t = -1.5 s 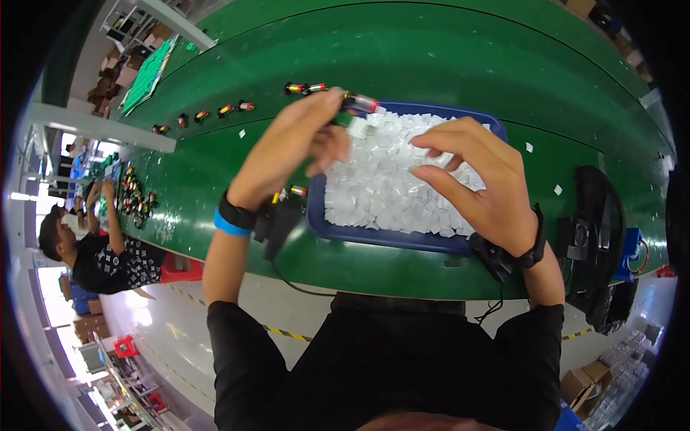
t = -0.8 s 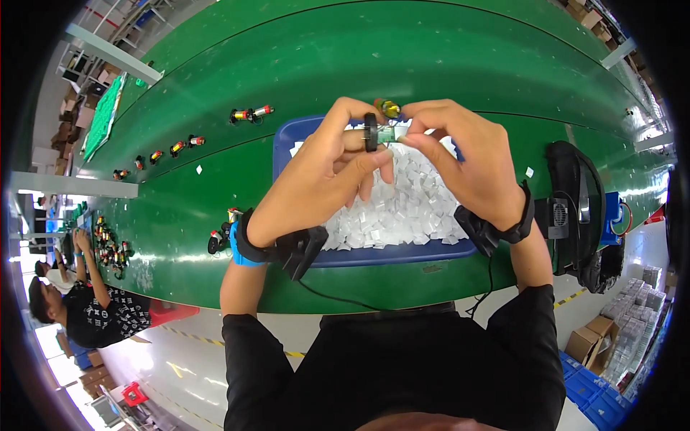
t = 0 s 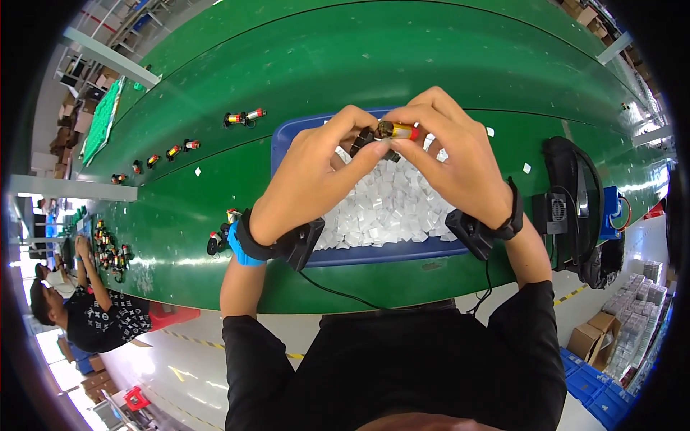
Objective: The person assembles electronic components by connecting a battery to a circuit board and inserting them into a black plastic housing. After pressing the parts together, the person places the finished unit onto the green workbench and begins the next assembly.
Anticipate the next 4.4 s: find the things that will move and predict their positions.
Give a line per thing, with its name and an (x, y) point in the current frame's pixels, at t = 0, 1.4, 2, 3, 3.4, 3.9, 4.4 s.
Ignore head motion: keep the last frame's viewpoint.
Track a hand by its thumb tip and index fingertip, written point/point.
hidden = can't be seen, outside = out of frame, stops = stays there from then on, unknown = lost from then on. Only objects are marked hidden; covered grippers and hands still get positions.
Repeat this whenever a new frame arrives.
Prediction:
battery and circuit board assembly with black cap: (388, 135) (386, 186) (374, 165) (394, 135) (392, 145) (341, 102) (262, 122)
left hand: (380, 143)/(375, 133) (382, 170)/(394, 181) (372, 152)/(382, 142) (386, 152)/(382, 112) (384, 152)/(389, 121) (335, 107)/(340, 101) (245, 149)/(243, 138)
right hand: (401, 142)/(395, 120) (400, 185)/(404, 170) (405, 170)/(398, 150) (403, 152)/(404, 131) (402, 151)/(387, 139) (408, 143)/(406, 129) (403, 161)/(401, 147)

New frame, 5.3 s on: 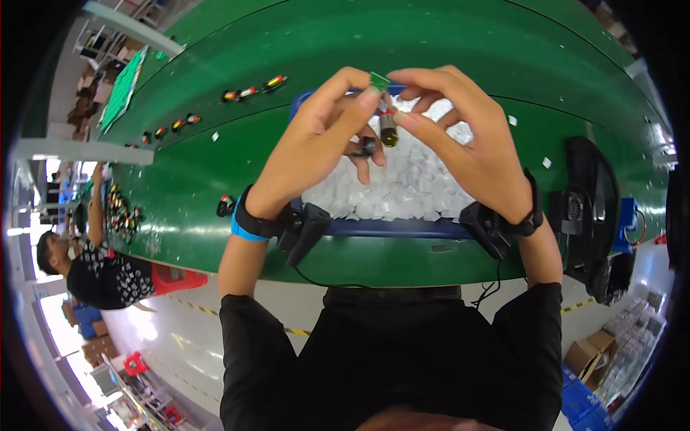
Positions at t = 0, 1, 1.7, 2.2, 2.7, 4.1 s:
battery and circuit board assembly with black cap: (381, 119) (410, 106) (431, 120) (419, 104) (420, 105) (420, 111)
left hand: (372, 94)/(382, 98) (385, 84)/(387, 64) (386, 99)/(409, 85) (390, 91)/(401, 75) (391, 96)/(399, 81) (394, 101)/(398, 87)
right hand: (409, 120)/(397, 91) (431, 127)/(431, 93) (456, 108)/(461, 101) (436, 114)/(447, 100) (435, 112)/(441, 98) (431, 117)/(436, 102)

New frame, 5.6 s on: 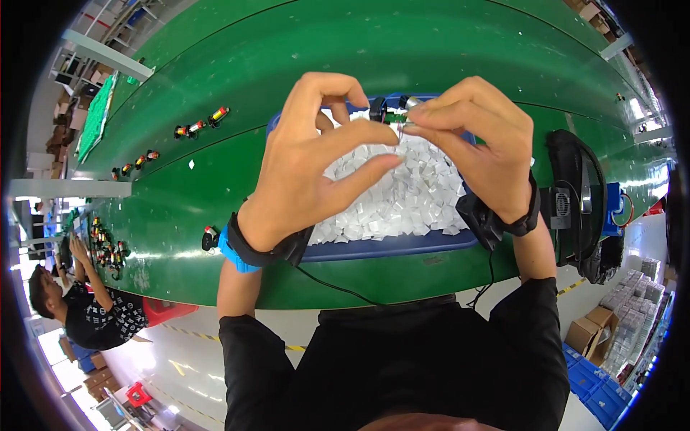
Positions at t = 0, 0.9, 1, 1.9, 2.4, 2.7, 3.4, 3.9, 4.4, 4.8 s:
battery and circuit board assembly with black cap: (397, 112) (382, 121) (381, 120) (381, 117) (397, 126) (386, 136) (365, 137) (417, 133) (422, 140) (426, 149)
left hand: (376, 141)/(382, 114) (373, 137)/(379, 123) (379, 141)/(381, 126) (361, 128)/(356, 129) (372, 137)/(369, 137) (365, 129)/(368, 133) (368, 124)/(381, 120) (414, 152)/(415, 123) (420, 156)/(419, 119) (423, 163)/(425, 129)
right hand: (416, 130)/(419, 120) (405, 143)/(401, 120) (404, 138)/(405, 118) (410, 98)/(404, 91) (391, 148)/(398, 119) (392, 157)/(401, 124) (405, 170)/(402, 148) (434, 139)/(439, 126) (438, 148)/(442, 133) (441, 136)/(450, 113)

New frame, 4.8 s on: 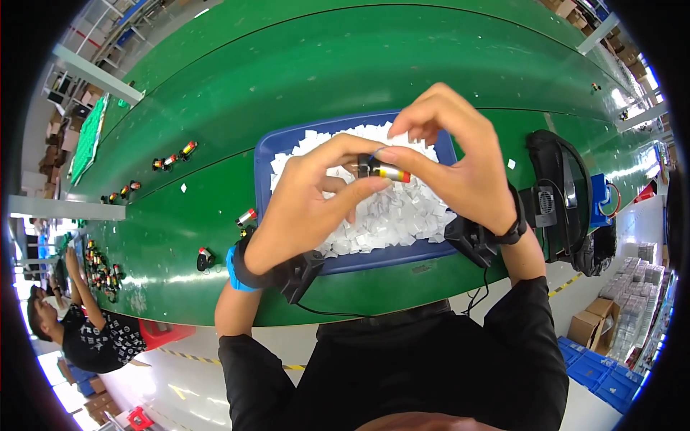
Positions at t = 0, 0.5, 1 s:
battery and circuit board assembly with black cap: (381, 169) (363, 144) (365, 145)
left hand: (379, 183)/(380, 150) (365, 165)/(360, 116) (371, 160)/(364, 119)
right hand: (394, 154)/(401, 131) (383, 167)/(385, 148) (390, 154)/(381, 146)

